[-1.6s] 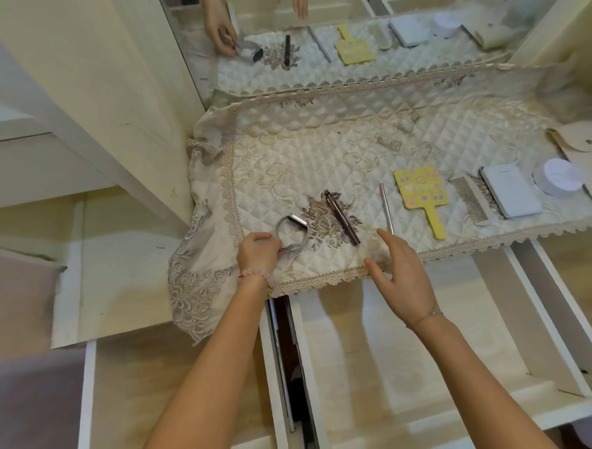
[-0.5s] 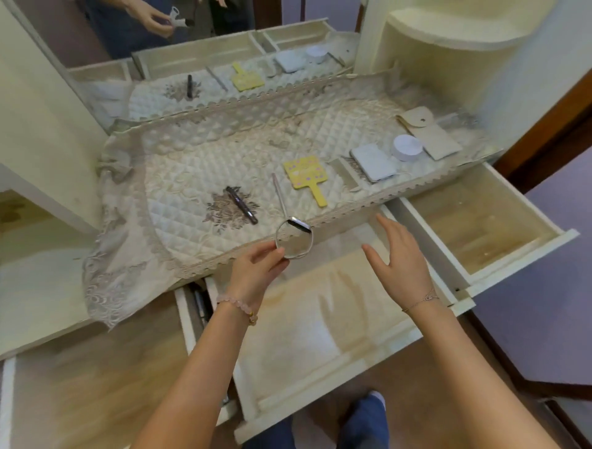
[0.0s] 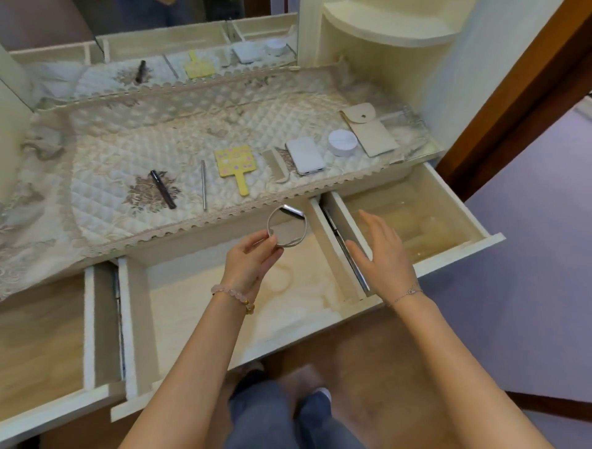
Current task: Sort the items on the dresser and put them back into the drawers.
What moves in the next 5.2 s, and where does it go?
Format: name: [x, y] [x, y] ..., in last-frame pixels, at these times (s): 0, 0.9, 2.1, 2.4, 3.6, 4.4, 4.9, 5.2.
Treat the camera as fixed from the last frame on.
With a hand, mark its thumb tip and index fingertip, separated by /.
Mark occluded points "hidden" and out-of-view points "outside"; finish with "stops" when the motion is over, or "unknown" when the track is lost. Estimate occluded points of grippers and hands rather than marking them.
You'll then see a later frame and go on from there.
gray fitness wristband: [288, 226] [284, 180] [284, 175] [302, 182] [389, 213] [382, 227] stops
white power bank: [305, 156] [305, 156] [331, 166] [353, 169] [420, 208] [408, 217] stops
left hand: [275, 237]/[274, 232] [279, 186]/[276, 185] [282, 183]/[277, 181] [297, 191]/[294, 188] [392, 218]/[385, 218] [388, 233]/[381, 233] [390, 234]/[380, 236] [391, 237]/[379, 238]
right hand: [347, 238]/[359, 208] [317, 158]/[322, 146] [339, 172]/[339, 172] [361, 178]/[361, 176] [427, 213]/[425, 212] [418, 223]/[418, 224] stops

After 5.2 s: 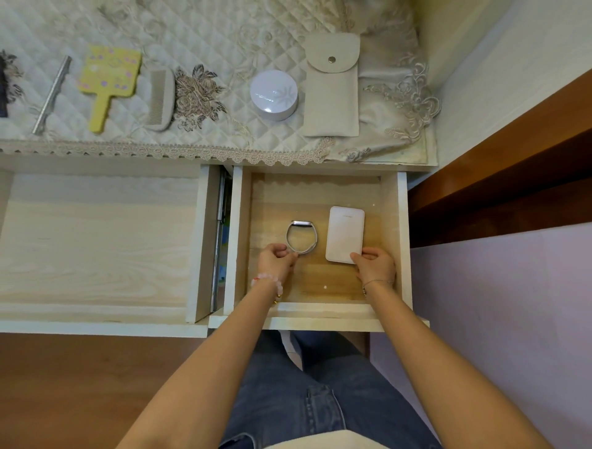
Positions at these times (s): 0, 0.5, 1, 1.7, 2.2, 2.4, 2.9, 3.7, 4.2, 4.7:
yellow hand mirror: [109, 77] [109, 77] [109, 77] [109, 77] [109, 77] [109, 77] [109, 77] [109, 77] [107, 75] [84, 86]
cream comb: [161, 100] [161, 100] [161, 100] [161, 100] [161, 100] [161, 100] [161, 100] [161, 100] [161, 92] [147, 99]
left hand: [297, 254]/[288, 247] [286, 240]/[279, 213] [259, 230]/[241, 194] [223, 184]/[199, 151] [106, 175]/[78, 144] [42, 170]/[17, 140] outside [103, 114]/[95, 105] [109, 111]/[98, 108] [75, 119]/[67, 117]
right hand: [353, 251]/[361, 249] [361, 229]/[383, 198] [345, 221]/[372, 172] [315, 170]/[334, 120] [194, 158]/[204, 105] [129, 155]/[141, 105] [73, 157]/[88, 116] [151, 112]/[185, 99] [156, 110]/[169, 108] [141, 118]/[151, 116]

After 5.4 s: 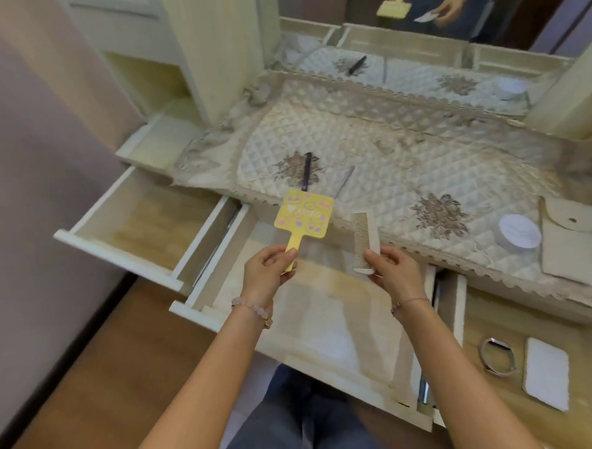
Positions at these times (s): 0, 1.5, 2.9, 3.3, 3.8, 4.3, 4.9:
yellow hand mirror: [303, 218] [106, 210] [164, 211] stops
cream comb: [365, 243] [169, 220] [187, 227] stops
left hand: [293, 251]/[291, 249] [88, 224]/[95, 226] [149, 233]/[148, 228] [148, 226]/[149, 224] [132, 170]/[139, 160] [152, 170]/[164, 153] [209, 238]/[219, 213]
right hand: [365, 251]/[366, 249] [167, 224]/[169, 225] [180, 241]/[186, 236] [183, 231]/[188, 231] [168, 185]/[185, 172] [189, 192]/[213, 176] [254, 274]/[285, 255]

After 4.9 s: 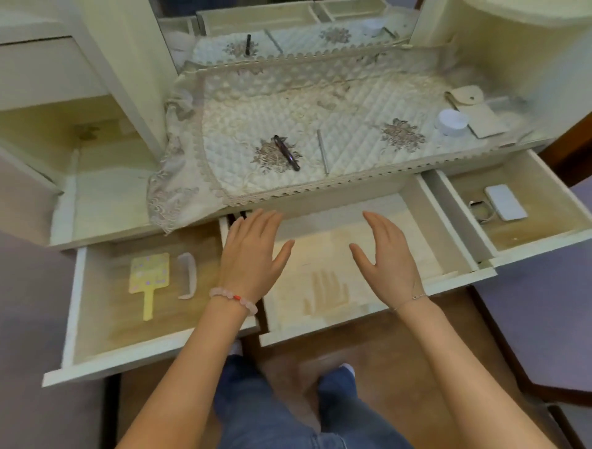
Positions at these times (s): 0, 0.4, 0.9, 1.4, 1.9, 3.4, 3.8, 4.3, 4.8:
dark cosmetic pen: [286, 153] [286, 153] [286, 153] [285, 149] [286, 151] [294, 267] [296, 270] [299, 264] [299, 264]
thin silver cosmetic pencil: [323, 152] [323, 152] [323, 152] [322, 151] [322, 153] [328, 258] stops
left hand: [290, 241]/[277, 216] [322, 237]/[306, 216] [299, 194]/[287, 181] [296, 157]/[283, 157] [294, 158]/[286, 158] [300, 275]/[293, 274] [303, 280]/[295, 278] [295, 257]/[287, 259] [329, 195]/[317, 180]
right hand: [352, 243]/[364, 212] [379, 231]/[387, 199] [344, 184]/[347, 163] [315, 155]/[324, 156] [320, 157]/[325, 158] [327, 266]/[329, 265] [324, 268]/[328, 267] [341, 238]/[343, 230] [391, 188]/[394, 163]

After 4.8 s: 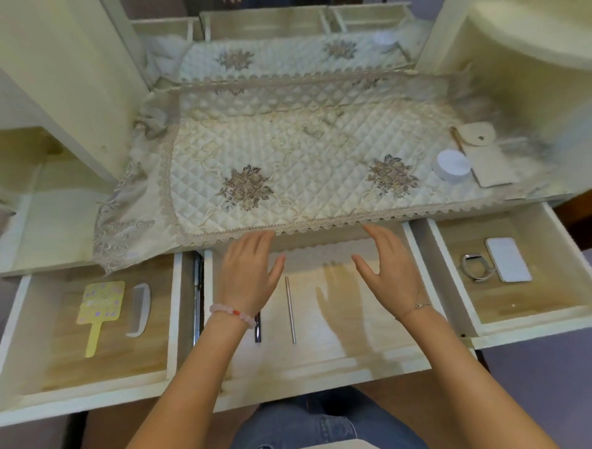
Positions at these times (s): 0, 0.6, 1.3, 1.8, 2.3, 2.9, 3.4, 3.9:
round white powder jar: [452, 165] [452, 165] [452, 165] [452, 165] [453, 164] [456, 168] [453, 189] [419, 234]
beige snap pouch: [484, 154] [484, 154] [484, 154] [484, 154] [477, 157] [488, 163] [491, 179] [451, 215]
left hand: [281, 255]/[271, 235] [370, 233]/[364, 211] [469, 183]/[450, 170] [448, 164]/[422, 159] [453, 173]/[427, 163] [458, 173]/[432, 169] [450, 195]/[428, 185] [416, 238]/[391, 229]
right hand: [355, 254]/[362, 224] [439, 233]/[454, 209] [508, 181]/[512, 162] [490, 167]/[499, 151] [483, 173]/[498, 161] [500, 181]/[504, 175] [507, 199]/[510, 192] [474, 236]/[472, 224]

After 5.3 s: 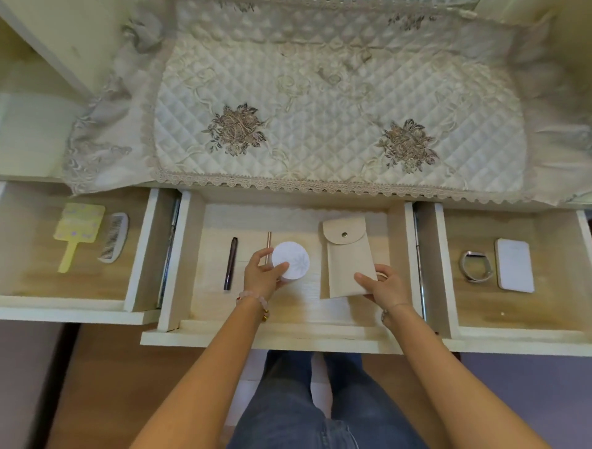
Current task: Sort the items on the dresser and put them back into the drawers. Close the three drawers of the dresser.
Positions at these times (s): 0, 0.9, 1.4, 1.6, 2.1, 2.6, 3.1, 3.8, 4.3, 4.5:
round white powder jar: [290, 260] [302, 269] stops
left hand: [286, 266]/[276, 251] [296, 274]/[284, 268] [293, 273]/[280, 266] [289, 266]/[279, 250] [299, 253]/[288, 226] [331, 256]/[316, 220] [450, 263]/[440, 222] [581, 297]/[553, 261] [554, 298]/[533, 266] [537, 283]/[517, 255]
right hand: [356, 274]/[365, 266] [354, 281]/[364, 280] [357, 282]/[373, 269] [367, 265]/[382, 246] [391, 250]/[407, 218] [420, 260]/[440, 228] [526, 287]/[557, 258] outside [566, 342]/[583, 341] [560, 336]/[564, 334]

